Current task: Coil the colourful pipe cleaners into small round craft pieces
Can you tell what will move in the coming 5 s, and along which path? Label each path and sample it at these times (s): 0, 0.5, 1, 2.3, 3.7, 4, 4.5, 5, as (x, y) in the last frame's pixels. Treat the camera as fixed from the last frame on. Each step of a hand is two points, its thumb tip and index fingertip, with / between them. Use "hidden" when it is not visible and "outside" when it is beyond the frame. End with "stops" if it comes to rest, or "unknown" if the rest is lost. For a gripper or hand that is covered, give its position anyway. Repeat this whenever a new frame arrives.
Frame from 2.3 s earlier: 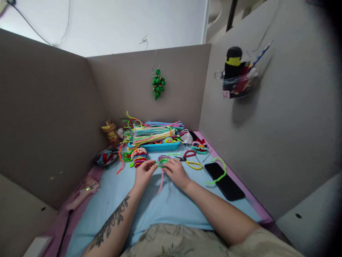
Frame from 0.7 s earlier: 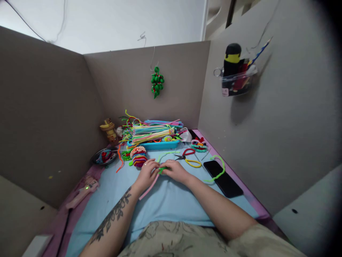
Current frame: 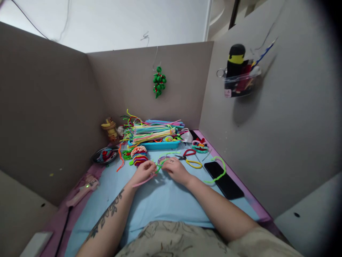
green and pastel striped pipe-cleaner coil: (162, 163) (163, 162) (163, 161) (161, 171) (164, 173) (164, 169) stops
left hand: (157, 165)/(156, 167) (162, 170)/(159, 163) (160, 167)/(157, 165) (160, 175)/(159, 173) (160, 170)/(160, 171) (159, 168)/(158, 170) (158, 171)/(158, 173) (157, 169)/(158, 168)
right hand: (166, 168)/(162, 171) (164, 168)/(161, 168) (163, 169)/(159, 169) (163, 175)/(159, 177) (166, 168)/(164, 165) (167, 165)/(164, 162) (165, 166)/(168, 168) (166, 166)/(166, 168)

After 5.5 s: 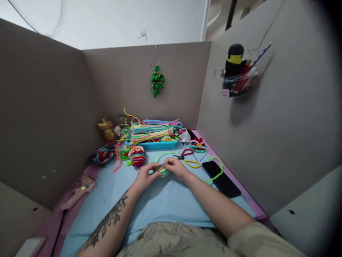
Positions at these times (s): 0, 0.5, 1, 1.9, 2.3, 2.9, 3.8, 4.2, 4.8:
left hand: (161, 172)/(161, 166) (161, 175)/(161, 172) (160, 172)/(156, 163) (160, 173)/(157, 170) (160, 174)/(157, 171) (161, 174)/(157, 172) (159, 171)/(158, 168) (158, 170)/(156, 167) (156, 170)/(157, 172)
right hand: (163, 166)/(164, 167) (163, 169)/(164, 169) (160, 170)/(158, 167) (161, 170)/(159, 167) (161, 171)/(159, 170) (161, 172)/(160, 171) (163, 168)/(163, 163) (163, 166)/(162, 162) (161, 171)/(160, 172)

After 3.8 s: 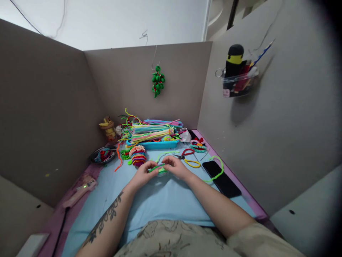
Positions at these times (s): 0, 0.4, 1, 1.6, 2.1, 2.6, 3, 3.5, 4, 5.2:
left hand: (160, 171)/(158, 167) (159, 169)/(156, 166) (156, 169)/(158, 171) (158, 171)/(159, 173) (158, 171)/(160, 172) (155, 166)/(158, 166) (158, 170)/(157, 169) (156, 168)/(157, 169) (158, 168)/(157, 172) (151, 163)/(151, 163)
right hand: (164, 167)/(163, 163) (164, 165)/(162, 161) (161, 170)/(160, 171) (162, 171)/(160, 172) (162, 169)/(161, 171) (162, 169)/(159, 167) (163, 167)/(163, 166) (162, 168)/(163, 169) (162, 169)/(161, 167) (166, 160)/(167, 162)

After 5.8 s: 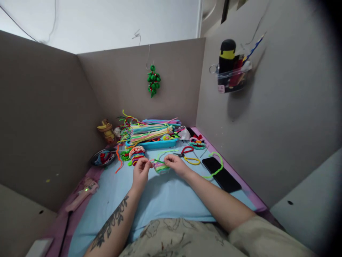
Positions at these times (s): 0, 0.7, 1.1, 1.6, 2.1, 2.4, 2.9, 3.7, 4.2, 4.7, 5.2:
green and pastel striped pipe-cleaner coil: (161, 166) (160, 166) (160, 166) (158, 166) (158, 166) (158, 165) (161, 159) (158, 162) (160, 159) (164, 155) (164, 156)
left hand: (150, 162)/(149, 163) (149, 161)/(148, 162) (149, 160)/(147, 161) (153, 164)/(150, 163) (152, 161)/(148, 163) (154, 163)/(151, 164) (150, 161)/(150, 157) (152, 162)/(153, 163) (155, 164)/(155, 163) (160, 167)/(156, 163) (157, 167)/(158, 166)
right hand: (164, 161)/(166, 163) (163, 161)/(165, 164) (162, 161)/(164, 163) (161, 164)/(162, 164) (161, 165)/(161, 165) (162, 165)/(161, 166) (165, 163)/(163, 164) (161, 168)/(158, 168) (163, 164)/(161, 164) (165, 161)/(163, 161) (166, 159)/(164, 159)

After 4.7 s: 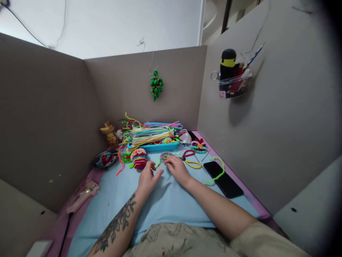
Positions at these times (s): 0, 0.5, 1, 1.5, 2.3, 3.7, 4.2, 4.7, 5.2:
green and pastel striped pipe-cleaner coil: (166, 158) (166, 159) (162, 162) (159, 163) (161, 166) (164, 164) (163, 173) stops
left hand: (161, 170)/(158, 166) (159, 169)/(160, 168) (154, 164)/(152, 166) (156, 166)/(153, 163) (157, 170)/(159, 169) (152, 163)/(151, 172) (158, 169)/(160, 171) (161, 172)/(161, 175) (161, 171)/(160, 175)
right hand: (167, 164)/(165, 164) (168, 162)/(166, 162) (167, 164)/(164, 164) (163, 170)/(160, 170) (164, 169)/(162, 171) (167, 164)/(168, 165) (164, 170)/(163, 171) (163, 170)/(164, 172) (164, 166)/(164, 169)

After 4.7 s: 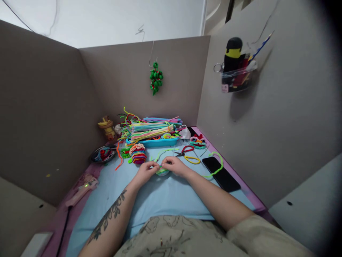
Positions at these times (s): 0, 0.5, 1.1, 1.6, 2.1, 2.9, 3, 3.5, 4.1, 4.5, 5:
green and pastel striped pipe-cleaner coil: (162, 170) (163, 169) (163, 169) (159, 162) (160, 163) (159, 163) (160, 164) (163, 170) (161, 172) (161, 165) (160, 164)
left hand: (160, 167)/(160, 170) (160, 166)/(159, 170) (158, 165)/(159, 167) (152, 160)/(151, 162) (153, 161)/(153, 163) (153, 161)/(152, 163) (154, 162)/(153, 163) (157, 163)/(156, 168) (159, 166)/(157, 172) (155, 164)/(157, 163) (150, 162)/(152, 159)
right hand: (162, 165)/(163, 167) (163, 161)/(163, 164) (163, 164)/(164, 166) (162, 168)/(162, 158) (161, 170)/(162, 157) (169, 154)/(165, 153) (166, 156)/(165, 158) (163, 161)/(164, 163) (162, 163)/(161, 163) (164, 161)/(166, 162) (163, 161)/(164, 162)

